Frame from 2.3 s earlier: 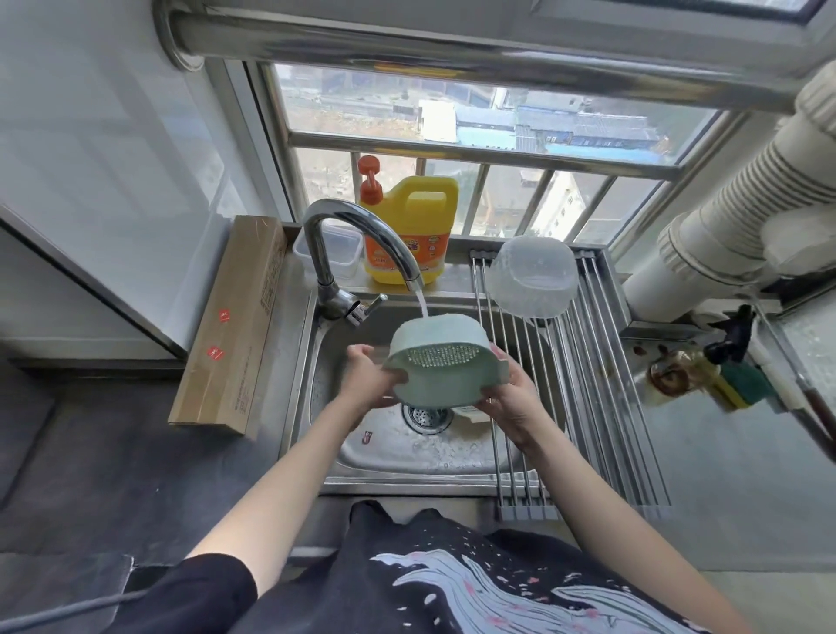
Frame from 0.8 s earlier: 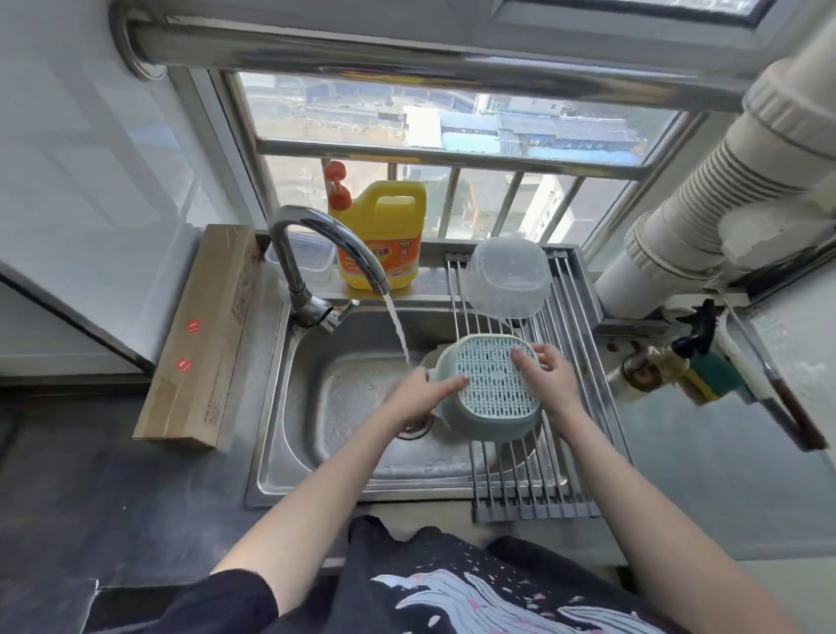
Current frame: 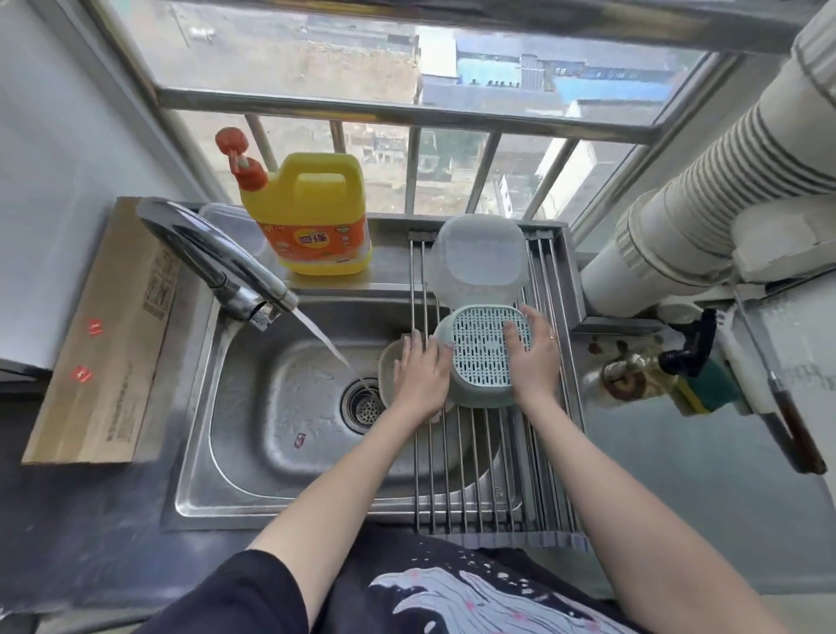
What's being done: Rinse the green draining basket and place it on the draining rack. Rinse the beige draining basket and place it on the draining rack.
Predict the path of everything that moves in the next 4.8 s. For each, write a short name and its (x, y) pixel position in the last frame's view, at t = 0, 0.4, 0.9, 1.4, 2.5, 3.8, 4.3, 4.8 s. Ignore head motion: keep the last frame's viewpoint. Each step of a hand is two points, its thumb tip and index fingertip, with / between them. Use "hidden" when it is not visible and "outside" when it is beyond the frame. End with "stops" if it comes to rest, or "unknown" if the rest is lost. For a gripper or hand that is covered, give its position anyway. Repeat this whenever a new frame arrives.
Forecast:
beige draining basket: (395, 367) (395, 367) (395, 367) (383, 379) (311, 377) (352, 335) (352, 325) (334, 342)
left hand: (448, 342)/(433, 332) (347, 370)/(353, 373) (267, 425)/(265, 430) (282, 414)/(284, 420) (271, 385)/(279, 344) (310, 370)/(311, 320) (301, 368)/(308, 313) (305, 359)/(295, 334)
right hand: (510, 320)/(519, 308) (383, 363)/(380, 358) (382, 435)/(384, 418) (383, 424)/(382, 412) (364, 395)/(374, 380) (383, 377)/(394, 363) (373, 369)/(382, 354) (392, 370)/(383, 369)

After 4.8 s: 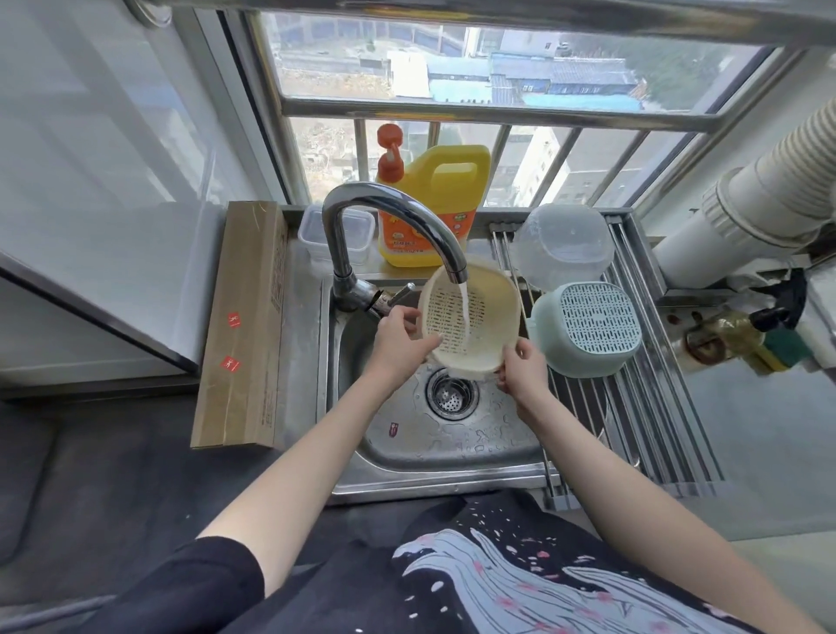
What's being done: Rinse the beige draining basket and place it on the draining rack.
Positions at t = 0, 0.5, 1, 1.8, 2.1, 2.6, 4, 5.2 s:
beige draining basket: (470, 318) (448, 374) (471, 388) (504, 334) (488, 336) (448, 366) (477, 346) (472, 358)
left hand: (440, 336)/(422, 315) (412, 360)/(403, 353) (433, 417)/(436, 417) (466, 337)/(462, 323) (448, 309)/(453, 305) (440, 333)/(431, 330) (419, 338)/(419, 350) (444, 369)/(454, 356)
right hand: (507, 346)/(495, 346) (495, 392)/(482, 393) (514, 374)/(509, 373) (550, 364)/(555, 342) (517, 378)/(522, 366) (480, 412)/(466, 410) (500, 383)/(494, 364) (509, 313)/(483, 336)

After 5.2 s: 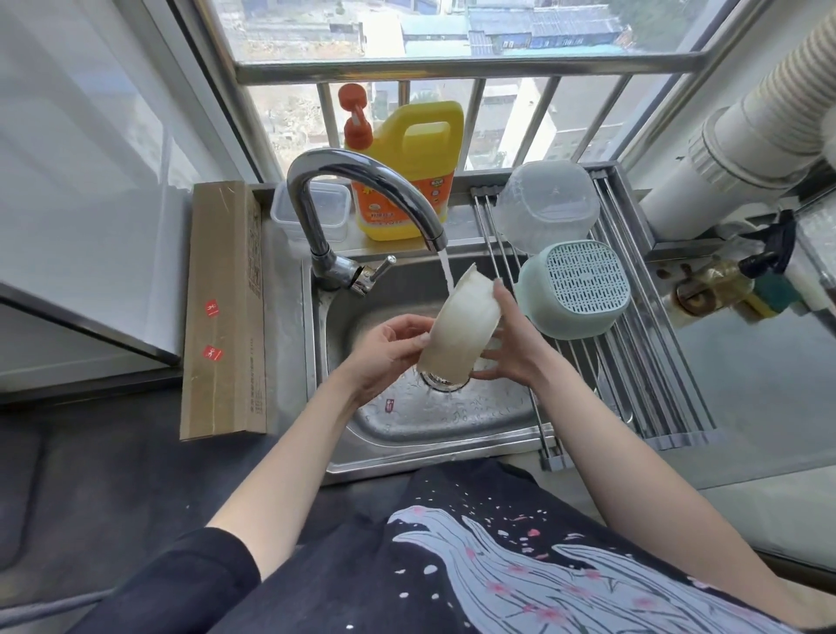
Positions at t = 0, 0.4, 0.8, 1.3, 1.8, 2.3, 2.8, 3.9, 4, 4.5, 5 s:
beige draining basket: (460, 328) (444, 330) (449, 328) (445, 307) (431, 334) (430, 302) (445, 321) (444, 302) (453, 310) (462, 290) (464, 333)
left hand: (431, 341)/(440, 327) (429, 317)/(441, 313) (425, 379)/(440, 355) (430, 366)/(452, 339) (423, 318)/(439, 300) (428, 365)/(445, 332) (386, 276)/(428, 293) (458, 348)/(461, 350) (447, 357)/(451, 361) (412, 325)/(383, 297) (415, 330)/(418, 327)
right hand: (493, 279)/(471, 305) (444, 345)/(480, 273) (455, 328)/(471, 301) (458, 325)/(474, 302) (437, 352)/(463, 294) (431, 308)/(486, 266) (484, 278)/(487, 277) (506, 287)/(490, 307) (478, 300)/(494, 309) (473, 322)/(472, 321) (498, 327)/(500, 328)

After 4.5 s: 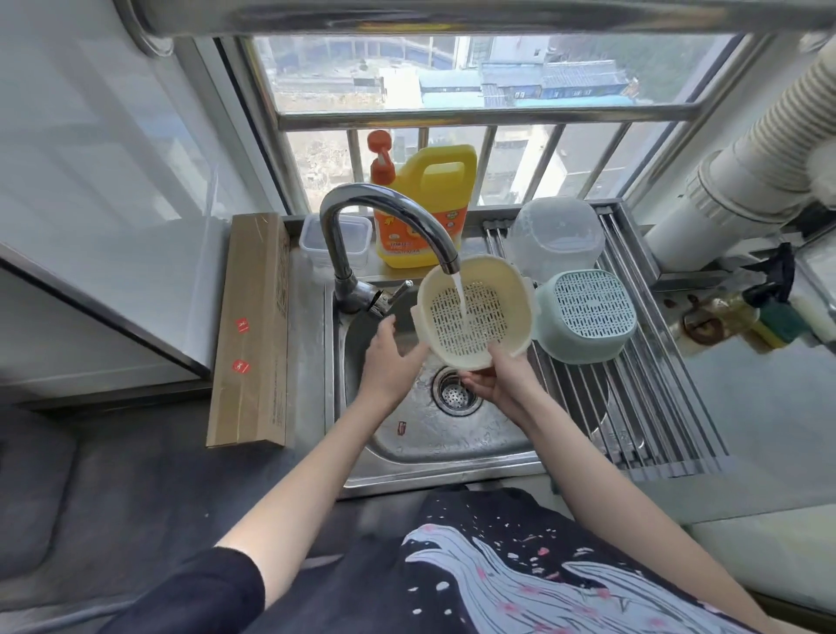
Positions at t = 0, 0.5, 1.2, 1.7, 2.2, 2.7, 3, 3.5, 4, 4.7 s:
beige draining basket: (474, 312) (476, 353) (472, 346) (463, 326) (470, 372) (479, 341) (474, 371) (466, 379) (499, 387) (619, 404)
left hand: (426, 344)/(400, 318) (429, 349)/(432, 346) (345, 274)/(379, 268) (390, 306)/(394, 363) (426, 382)/(433, 349) (423, 375)/(420, 352) (395, 373)/(402, 359) (419, 354)/(411, 346) (468, 366)/(458, 356) (608, 394)/(554, 388)
right hand: (485, 343)/(484, 343) (508, 348)/(510, 350) (507, 365)/(505, 362) (498, 351)/(510, 320) (518, 341)/(487, 349) (477, 374)/(520, 316) (476, 397)/(512, 341) (480, 369)/(506, 358) (542, 364)/(535, 373) (670, 385)/(662, 378)

